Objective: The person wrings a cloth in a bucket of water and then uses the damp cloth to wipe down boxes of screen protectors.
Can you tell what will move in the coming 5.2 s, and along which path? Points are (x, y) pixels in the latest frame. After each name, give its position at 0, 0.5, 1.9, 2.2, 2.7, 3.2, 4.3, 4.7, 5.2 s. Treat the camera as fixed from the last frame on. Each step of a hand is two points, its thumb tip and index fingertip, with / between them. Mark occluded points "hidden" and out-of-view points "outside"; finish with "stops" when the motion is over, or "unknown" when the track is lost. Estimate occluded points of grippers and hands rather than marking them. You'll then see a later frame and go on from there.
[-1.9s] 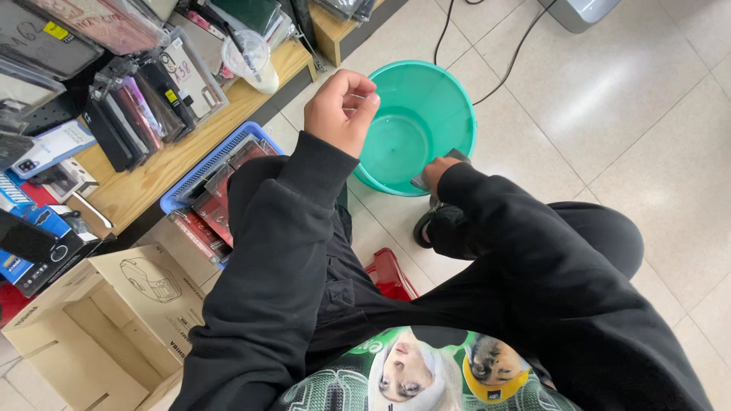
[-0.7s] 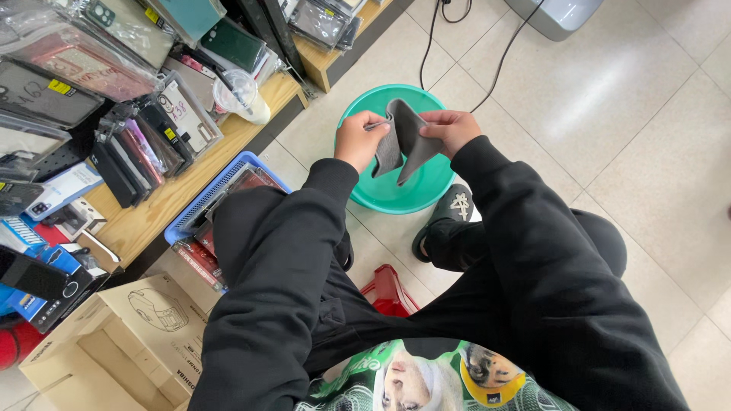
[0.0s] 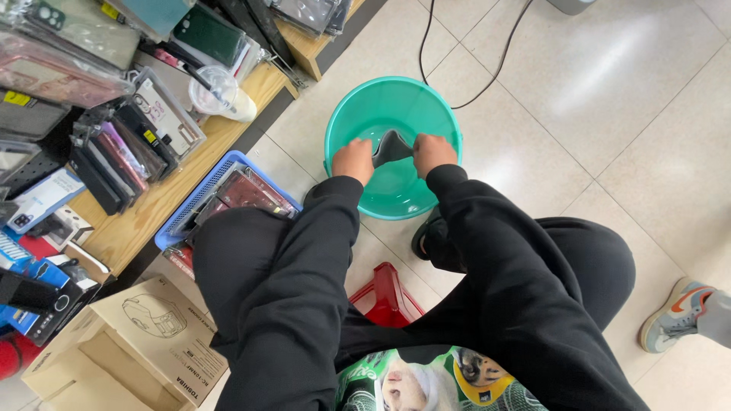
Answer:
gray cloth: (392, 147) (378, 160) (382, 170) (390, 169) (393, 168) (397, 159) (391, 175) (393, 172) (388, 166)
left hand: (362, 162)/(365, 155) (368, 172)/(373, 159) (375, 173)/(370, 173) (376, 177)/(368, 173) (382, 161)/(373, 160) (390, 160)/(386, 164) (376, 188)/(362, 177) (386, 155)/(375, 163) (395, 177)/(402, 183)
right hand: (419, 151)/(417, 152) (394, 171)/(385, 169) (396, 159)/(394, 165) (410, 162)/(412, 166) (407, 178)/(403, 183) (401, 148)/(398, 155) (411, 178)/(416, 168) (399, 159)/(399, 162) (397, 152)/(406, 160)

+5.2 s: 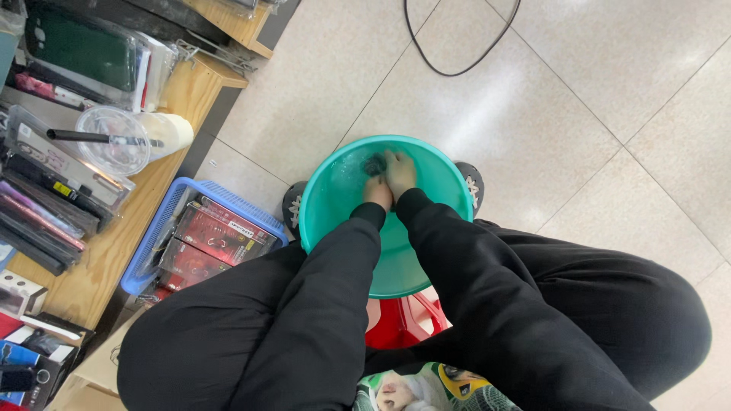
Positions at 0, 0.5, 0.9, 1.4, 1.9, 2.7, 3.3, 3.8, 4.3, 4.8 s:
gray cloth: (376, 167) (375, 186) (375, 172) (381, 184) (376, 180) (381, 172) (375, 185) (377, 182) (376, 169) (379, 171)
left hand: (386, 180)/(395, 182) (357, 180)/(347, 174) (372, 161)/(368, 163) (377, 177)/(376, 173) (356, 186)/(340, 173) (380, 165)/(383, 170) (369, 159)/(362, 163) (354, 183)/(348, 176) (365, 150)/(362, 153) (366, 157)/(365, 161)
right hand: (385, 154)/(398, 155) (398, 176)/(400, 185) (378, 158)/(378, 168) (380, 162)/(381, 169) (395, 182)/(402, 179) (386, 156)/(383, 163) (378, 168)/(376, 175) (401, 177)/(407, 172) (375, 164)/(372, 177) (381, 154)/(380, 159)

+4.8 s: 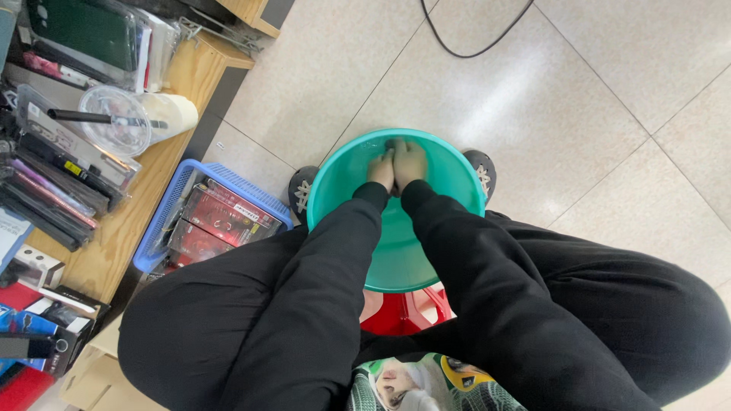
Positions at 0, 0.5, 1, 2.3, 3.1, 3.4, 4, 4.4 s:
gray cloth: (391, 158) (392, 167) (396, 166) (389, 165) (398, 169) (403, 167) (390, 181) (393, 161)
left hand: (378, 143)/(377, 147) (390, 161)/(388, 158) (370, 168)/(368, 162) (379, 156)/(379, 166) (394, 161)/(392, 162) (378, 147)/(376, 155) (369, 167)/(357, 160) (388, 143)/(388, 149)
right hand: (393, 139)/(392, 145) (391, 150)/(390, 159) (414, 150)/(420, 156) (390, 145)/(398, 150) (400, 152)/(398, 161) (407, 151)/(403, 159) (404, 170)/(409, 168) (395, 148)/(393, 160)

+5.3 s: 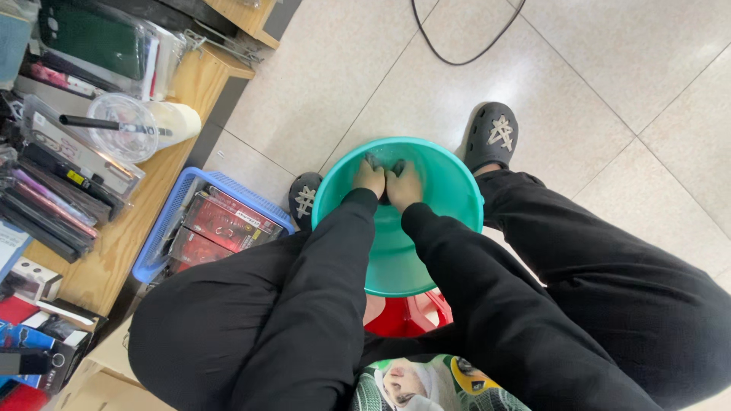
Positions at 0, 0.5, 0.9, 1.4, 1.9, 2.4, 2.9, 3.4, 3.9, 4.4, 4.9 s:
left hand: (380, 168)/(370, 161) (367, 173)/(355, 167) (375, 143)/(378, 151) (393, 164)/(393, 170) (372, 173)/(354, 160) (384, 161)/(383, 166) (386, 160)/(387, 166) (393, 165)/(396, 173) (366, 179)/(358, 178) (365, 189)/(361, 189) (379, 180)/(377, 165)
right hand: (388, 171)/(398, 164) (408, 171)/(417, 165) (383, 164)/(379, 166) (399, 150)/(395, 153) (391, 177)/(401, 171) (387, 149)/(386, 153) (384, 167)/(381, 177) (391, 153)/(385, 164) (397, 175)/(405, 166) (394, 177)/(402, 164) (391, 173)/(390, 165)

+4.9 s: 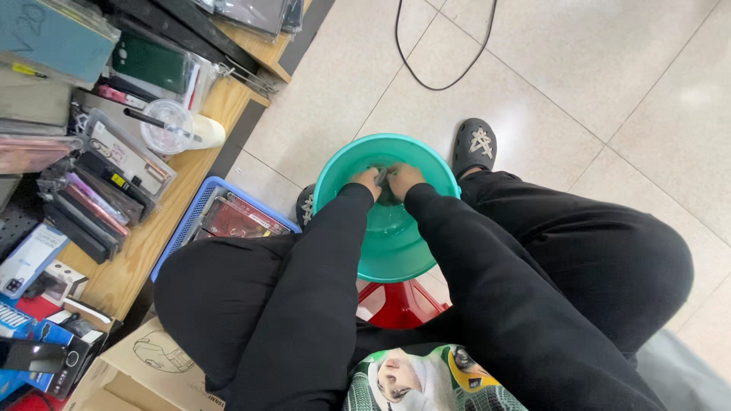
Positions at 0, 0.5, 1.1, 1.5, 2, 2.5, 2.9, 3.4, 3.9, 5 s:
gray cloth: (386, 186) (396, 176) (372, 170) (393, 192) (387, 187) (389, 184) (399, 214) (380, 188) (377, 183) (395, 212)
left hand: (379, 187)/(377, 175) (395, 176)/(394, 162) (339, 157)/(340, 145) (377, 219)/(377, 176) (381, 174)/(376, 164) (367, 180)/(378, 166) (380, 212)/(400, 183) (373, 195)/(372, 185) (373, 200)/(373, 201) (378, 190)/(386, 182)
right hand: (389, 176)/(389, 172) (390, 187)/(392, 159) (394, 190)/(394, 178) (388, 181)/(389, 171) (374, 171)/(383, 167) (379, 208)/(383, 194) (380, 230)/(382, 222) (381, 193)/(389, 191) (379, 181)/(384, 185) (375, 231)/(385, 220)

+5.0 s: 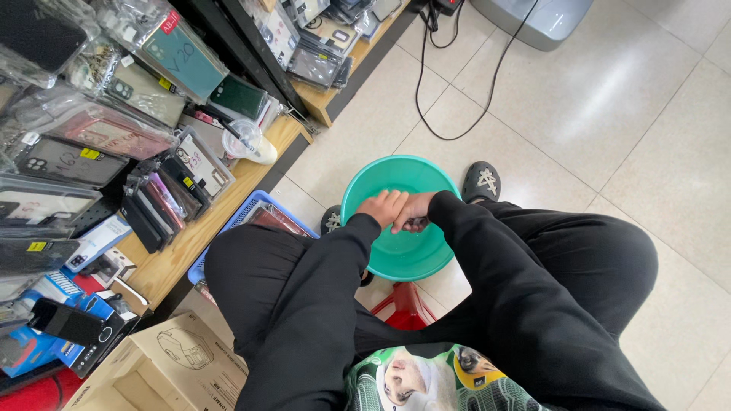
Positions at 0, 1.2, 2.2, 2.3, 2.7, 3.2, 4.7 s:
gray cloth: (411, 219) (401, 204) (398, 213) (397, 209) (394, 210) (401, 205) (396, 192)
left hand: (397, 201)/(405, 195) (389, 215)/(400, 194) (392, 219)/(392, 215) (394, 223)/(393, 220) (401, 225)/(397, 226) (386, 211)/(396, 187) (403, 204)/(401, 208)
right hand: (393, 233)/(402, 225) (399, 219)/(408, 221) (401, 211)/(404, 213) (401, 207)/(405, 210) (399, 203)/(400, 207) (399, 213)/(400, 212) (400, 195)/(405, 190)

